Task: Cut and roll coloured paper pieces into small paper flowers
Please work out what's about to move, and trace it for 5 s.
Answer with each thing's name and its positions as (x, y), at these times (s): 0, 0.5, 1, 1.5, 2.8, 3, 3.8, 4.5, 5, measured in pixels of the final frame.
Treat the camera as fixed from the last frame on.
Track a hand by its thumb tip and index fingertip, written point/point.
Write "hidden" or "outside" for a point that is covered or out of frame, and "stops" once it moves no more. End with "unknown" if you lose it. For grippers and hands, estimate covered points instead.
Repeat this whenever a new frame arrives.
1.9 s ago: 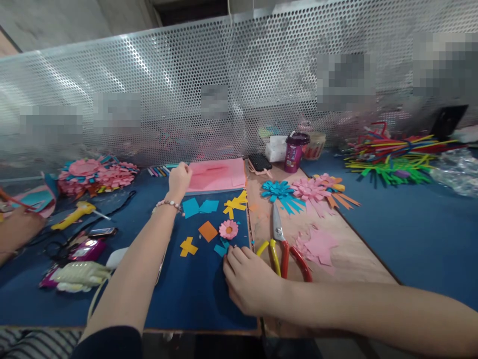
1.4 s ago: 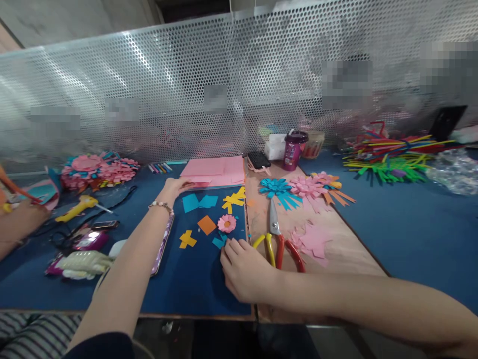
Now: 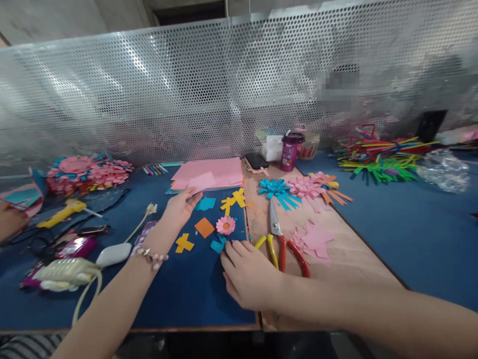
left hand: (195, 192)/(193, 187) (190, 191)/(187, 187) (195, 192)/(195, 189) (197, 195)/(197, 193) (198, 193)/(197, 191) (199, 193)/(198, 191) (203, 195)/(202, 194) (208, 197)/(210, 194) (207, 197)/(211, 195)
right hand: (224, 277)/(224, 262) (225, 276)/(224, 262) (225, 276)/(225, 264) (224, 276)/(225, 264) (231, 184)/(234, 179) unknown

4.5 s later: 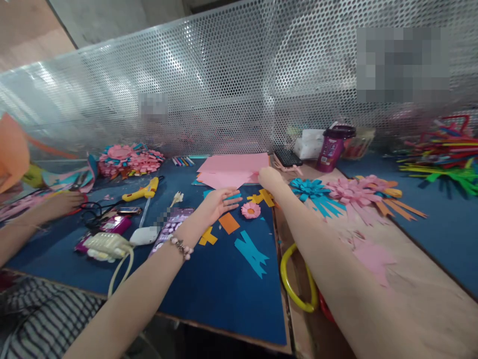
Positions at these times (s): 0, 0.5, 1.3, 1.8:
small pink paper square: hidden (256, 162) (223, 179) (224, 178)
left hand: (234, 191)/(237, 188) (233, 191)/(237, 190) (220, 180)/(219, 181) (222, 184)/(218, 183)
right hand: (257, 181)/(261, 175) (257, 168)/(258, 163) (234, 181)/(223, 175) (244, 174)/(238, 162)

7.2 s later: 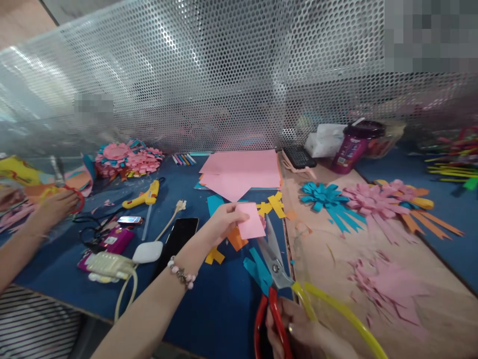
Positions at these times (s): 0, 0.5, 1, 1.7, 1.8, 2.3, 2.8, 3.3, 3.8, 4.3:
left hand: (251, 217)/(256, 206) (247, 217)/(253, 206) (253, 222)/(257, 208) (255, 224)/(262, 214) (256, 225)/(262, 216) (253, 224)/(258, 214) (254, 224)/(257, 217) stops

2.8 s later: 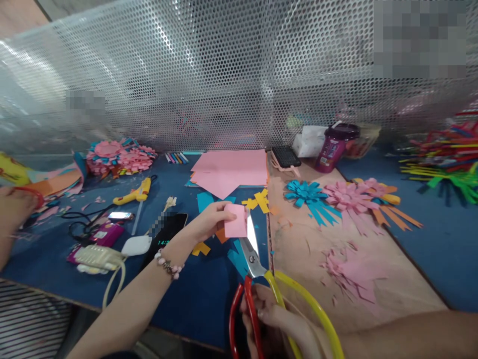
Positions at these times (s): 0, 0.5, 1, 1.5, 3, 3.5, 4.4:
small pink paper square: (235, 220) (235, 222) (235, 221) (236, 222) (236, 221) (237, 221) (232, 210)
left hand: (238, 218)/(241, 212) (238, 217)/(243, 212) (238, 217)/(244, 212) (240, 218)/(244, 213) (238, 219)/(240, 214) (239, 219)/(244, 213) (233, 208)/(234, 202)

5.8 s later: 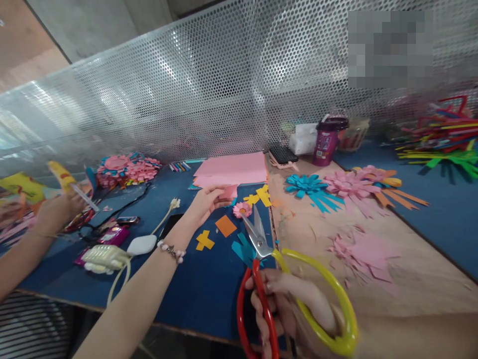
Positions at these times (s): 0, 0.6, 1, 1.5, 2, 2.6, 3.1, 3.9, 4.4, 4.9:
scissors with red and yellow handles: (261, 245) (261, 245) (261, 246) (260, 245) (261, 246) (263, 247) (261, 218) (259, 200) (259, 197) (266, 185)
small pink paper square: (226, 192) (225, 194) (229, 193) (233, 197) (236, 192) (239, 198) (223, 186) (223, 185) (218, 183) (218, 181)
left hand: (225, 191)/(227, 188) (226, 189)/(227, 189) (232, 194)/(230, 197) (234, 194)/(232, 201) (236, 196)/(235, 198) (236, 193)/(234, 205) (221, 185)/(219, 189) (225, 185)/(223, 180) (225, 185)/(227, 183) (224, 184)/(226, 192)
right hand: (271, 281)/(253, 291) (271, 283)/(254, 291) (270, 286)/(254, 289) (269, 284)/(257, 291) (270, 287)/(251, 289) (269, 293)/(259, 298) (267, 271)/(262, 263) (271, 215)/(274, 213) (272, 214)/(272, 212) (279, 202)/(276, 208)

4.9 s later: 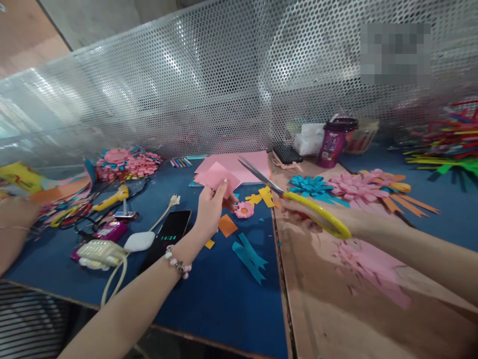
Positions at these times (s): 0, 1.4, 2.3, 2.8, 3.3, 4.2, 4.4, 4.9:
scissors with red and yellow handles: (270, 184) (263, 190) stops
small pink paper square: (221, 178) (218, 177) (222, 179) (225, 180) (229, 181) stops
left hand: (227, 181)/(229, 190) (224, 180)/(225, 188) (231, 182)/(234, 182) (233, 185)/(235, 186) (236, 187)/(239, 185) stops
right hand: (285, 203)/(280, 209) (288, 224)/(287, 222) unknown

